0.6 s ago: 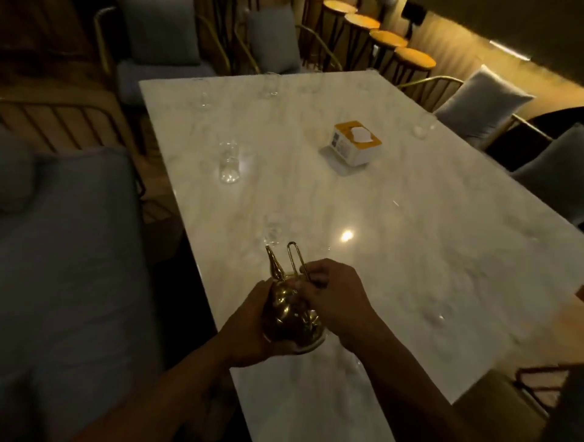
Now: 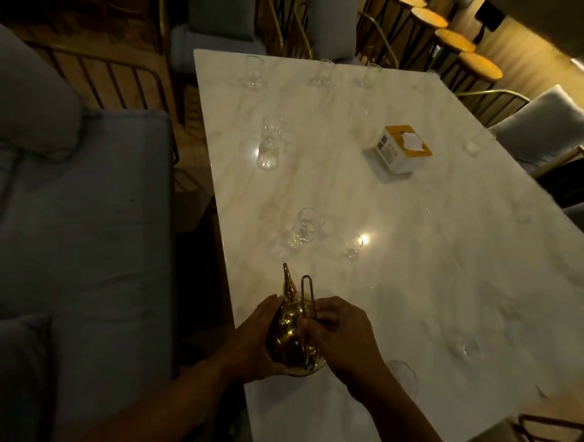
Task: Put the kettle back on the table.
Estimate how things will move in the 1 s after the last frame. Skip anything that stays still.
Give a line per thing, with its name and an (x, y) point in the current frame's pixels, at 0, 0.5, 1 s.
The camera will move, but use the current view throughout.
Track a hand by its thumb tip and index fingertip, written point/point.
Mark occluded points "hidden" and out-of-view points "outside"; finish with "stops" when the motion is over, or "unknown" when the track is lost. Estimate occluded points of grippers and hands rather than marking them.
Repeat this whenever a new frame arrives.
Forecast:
right hand: (302, 321)/(308, 310) (314, 320)/(315, 311) (314, 318)/(310, 308)

